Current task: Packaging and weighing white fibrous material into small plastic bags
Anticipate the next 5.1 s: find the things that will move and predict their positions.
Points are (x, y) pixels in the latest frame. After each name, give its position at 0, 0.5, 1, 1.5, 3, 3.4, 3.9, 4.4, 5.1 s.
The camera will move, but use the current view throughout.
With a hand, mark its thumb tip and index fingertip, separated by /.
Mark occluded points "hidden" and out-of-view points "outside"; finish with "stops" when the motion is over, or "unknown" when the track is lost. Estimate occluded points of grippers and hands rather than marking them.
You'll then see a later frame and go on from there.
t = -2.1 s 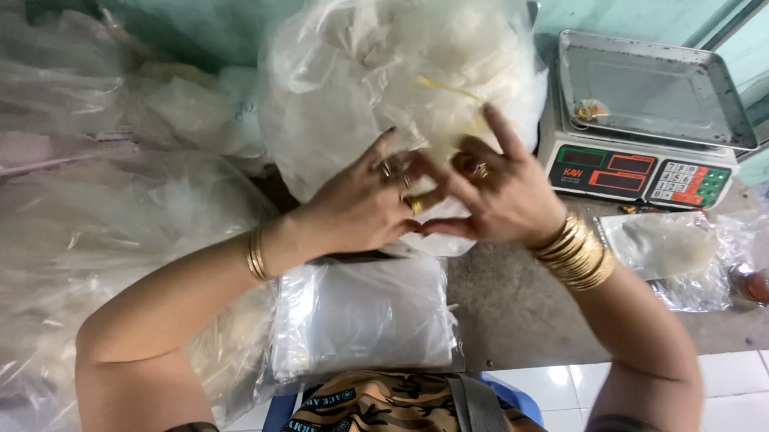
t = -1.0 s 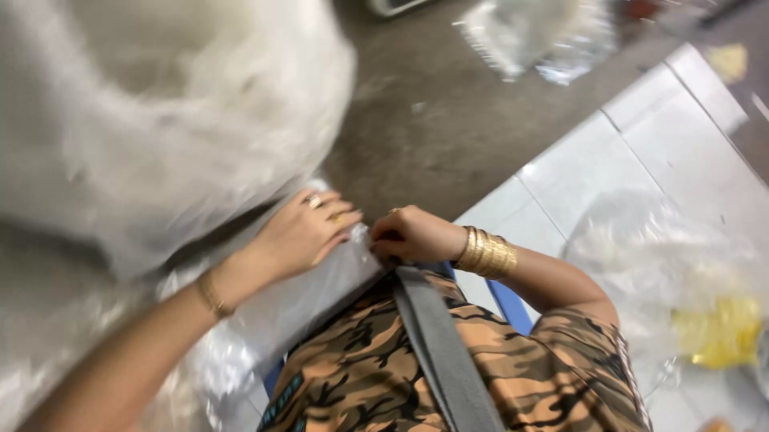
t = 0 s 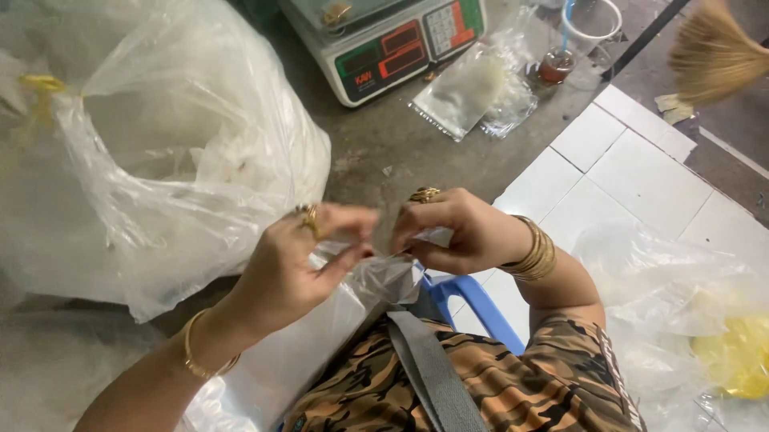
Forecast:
small clear plastic bag: (342, 300) (200, 303) (123, 337) (114, 311) (16, 296) (18, 305) (51, 359) (40, 361) outside
handful of thin white sheets: hidden hidden hidden hidden outside (92, 186) hidden hidden hidden
left hand: (368, 253)/(371, 224) (156, 283)/(124, 266) (90, 304)/(70, 303) (113, 286)/(106, 290) outside outside (13, 327)/(17, 319) (35, 297)/(24, 294) outside
right hand: (409, 253)/(392, 252) (269, 250)/(258, 240) (166, 295)/(170, 277) (135, 264)/(147, 191) (16, 152)/(21, 137) (98, 100)/(131, 131) (89, 159)/(53, 124) (140, 191)/(132, 177) (103, 225)/(102, 210)

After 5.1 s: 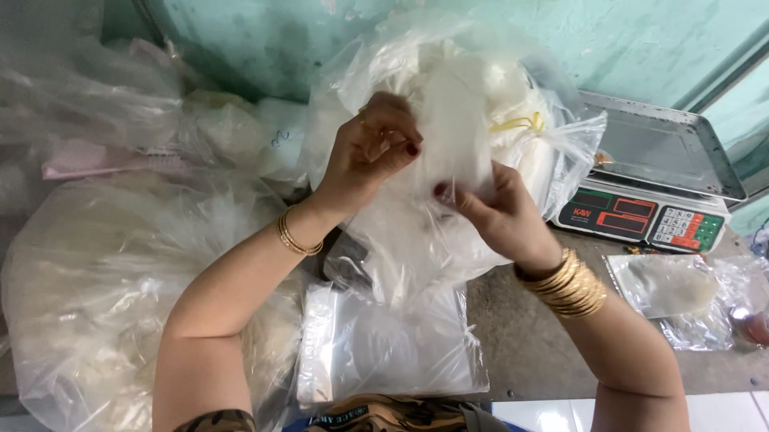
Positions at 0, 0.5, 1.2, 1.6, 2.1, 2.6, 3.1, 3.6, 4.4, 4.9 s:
small clear plastic bag: (402, 234) (406, 226) (414, 256) (424, 282) (414, 272) (423, 276) (418, 273) (414, 246) (408, 263) (419, 286)
handful of thin white sheets: (457, 132) (444, 172) hidden hidden hidden hidden hidden hidden hidden hidden
handful of thin white sheets: hidden hidden hidden hidden (484, 64) (456, 111) (511, 26) (513, 115) (487, 150) (455, 182)
left hand: (418, 144)/(420, 138) (415, 160)/(417, 158) (433, 245)/(433, 240) (442, 278)/(444, 270) (440, 203)/(439, 196) (445, 214)/(441, 209) (439, 200)/(436, 197) (423, 169)/(417, 165) (436, 180)/(436, 172) (429, 175)/(431, 172)
right hand: (433, 193)/(436, 185) (441, 205)/(458, 206) (455, 175)/(455, 157) (486, 234)/(486, 222) (534, 74)/(520, 68) (469, 125)/(445, 81) (513, 33)/(503, 64) (517, 139)/(510, 123) (472, 185)/(463, 183) (470, 194)/(464, 190)

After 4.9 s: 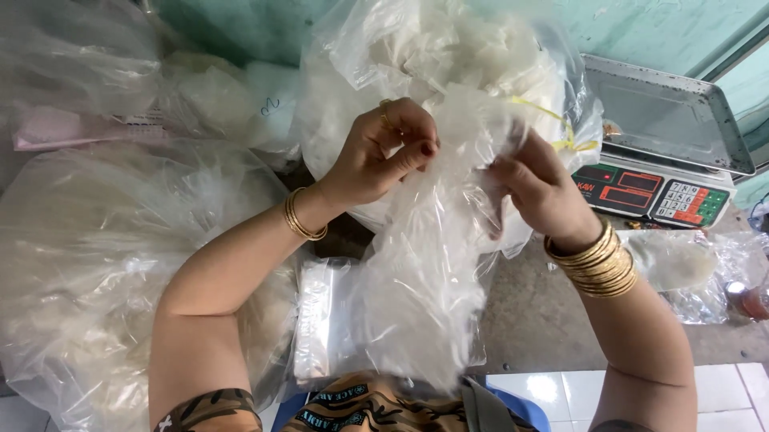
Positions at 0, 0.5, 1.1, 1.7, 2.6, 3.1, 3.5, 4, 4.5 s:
small clear plastic bag: (423, 270) (428, 242) (412, 287) (408, 247) (415, 255) (429, 253) stops
left hand: (436, 149)/(438, 146) (455, 175)/(453, 173) (467, 238)/(470, 230) (435, 160)/(430, 159) (460, 209)/(461, 201) (462, 215)/(458, 211) (460, 198)/(454, 198) stops
right hand: (480, 170)/(473, 165) (495, 182)/(469, 174) (425, 274)/(431, 263) (463, 70)/(456, 78) (455, 246)/(456, 244) (539, 79)/(516, 36) outside (508, 105)/(509, 98) (511, 83)/(527, 57)

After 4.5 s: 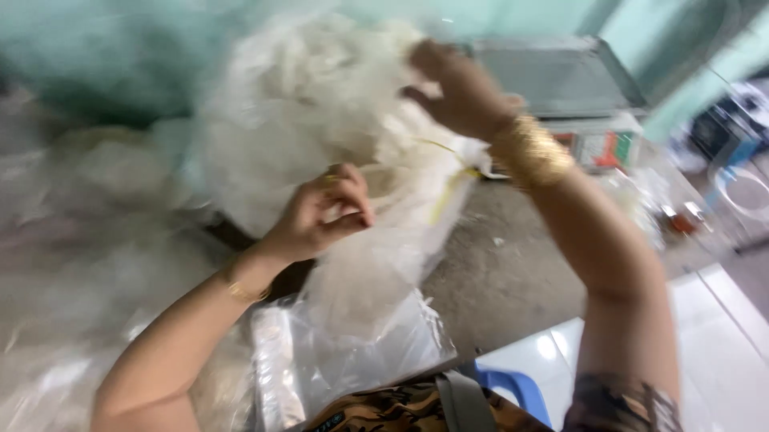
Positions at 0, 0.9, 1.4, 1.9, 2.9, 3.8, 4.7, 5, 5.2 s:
small clear plastic bag: (358, 282) (381, 268) (350, 255) (332, 273) (470, 312) (620, 118) (542, 100) hidden hidden
handful of thin white sheets: (384, 72) (382, 64) (400, 107) (357, 232) hidden hidden hidden hidden hidden
left hand: (371, 219)/(368, 219) (362, 202)/(356, 198) (343, 182)/(345, 181) (340, 190)/(341, 189) (399, 260)/(401, 244) (407, 399)/(409, 417) (429, 401)/(424, 415) (427, 343)/(412, 356) (407, 305)/(400, 306)
right hand: (398, 91)/(405, 63) (409, 64)/(405, 34) (422, 82)/(442, 91) (369, 230)/(373, 205) (468, 274)/(447, 259) (656, 98)/(659, 102) (583, 115)/(580, 123) (517, 185)/(527, 199) (451, 293)/(457, 285)

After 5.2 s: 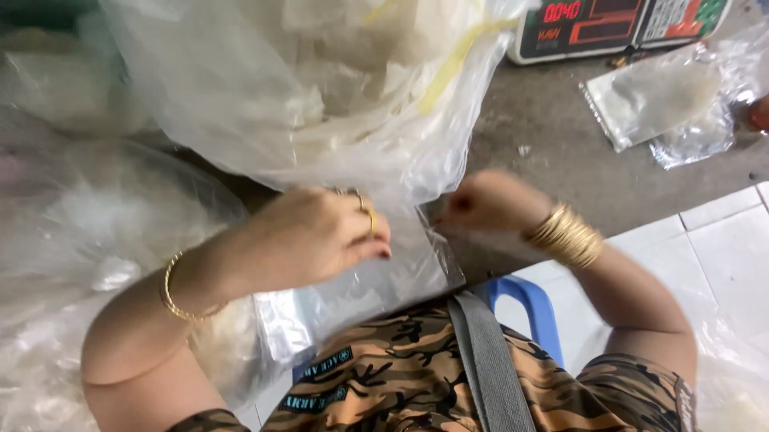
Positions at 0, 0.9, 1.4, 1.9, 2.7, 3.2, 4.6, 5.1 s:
small clear plastic bag: (354, 288) (328, 294) (344, 285) (343, 284) (341, 287) (349, 283) hidden hidden
left hand: (385, 254)/(380, 251) (375, 245)/(379, 221) (379, 241)/(384, 221) (396, 226)/(386, 213) (382, 228)/(369, 233) (378, 239)/(368, 242) (366, 292)/(344, 244) (186, 284)/(189, 269)
right hand: (451, 216)/(458, 206) (406, 215)/(399, 199) (424, 202)/(441, 213) (430, 202)/(434, 216) (403, 221)/(406, 204) (439, 186)/(437, 188) (395, 305)/(408, 228) (361, 298)/(350, 266)

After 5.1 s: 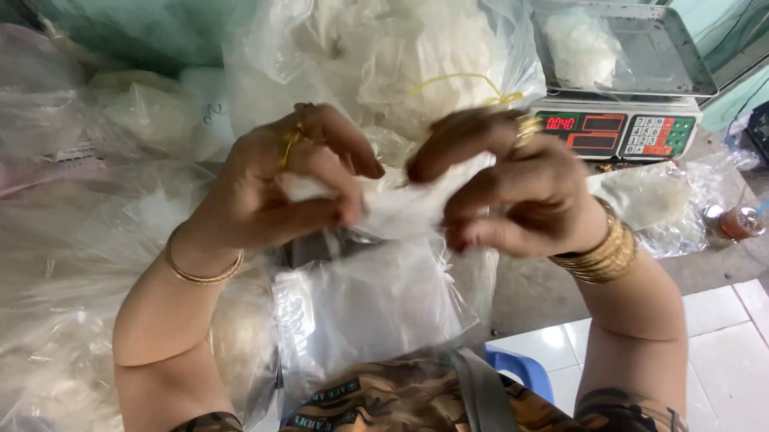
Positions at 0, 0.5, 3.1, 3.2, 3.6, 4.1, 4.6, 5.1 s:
small clear plastic bag: (402, 258) (393, 276) (394, 170) (394, 170) (435, 167) (401, 195) (376, 237) (376, 239)
handful of thin white sheets: hidden hidden (425, 86) (420, 92) (449, 51) (414, 143) hidden hidden
left hand: (352, 218)/(348, 214) (392, 216)/(386, 221) (351, 99)/(359, 91) (347, 93)/(356, 84) (372, 138)/(381, 130) (353, 119)/(364, 111) (381, 201)/(388, 200) (374, 188)/(378, 186)
right hand: (462, 234)/(443, 228) (440, 196)/(445, 158) (448, 126)/(445, 124) (469, 159)/(463, 140) (469, 53)/(471, 59) (427, 154)/(428, 130) (410, 187)/(393, 191) (421, 59)/(414, 34)

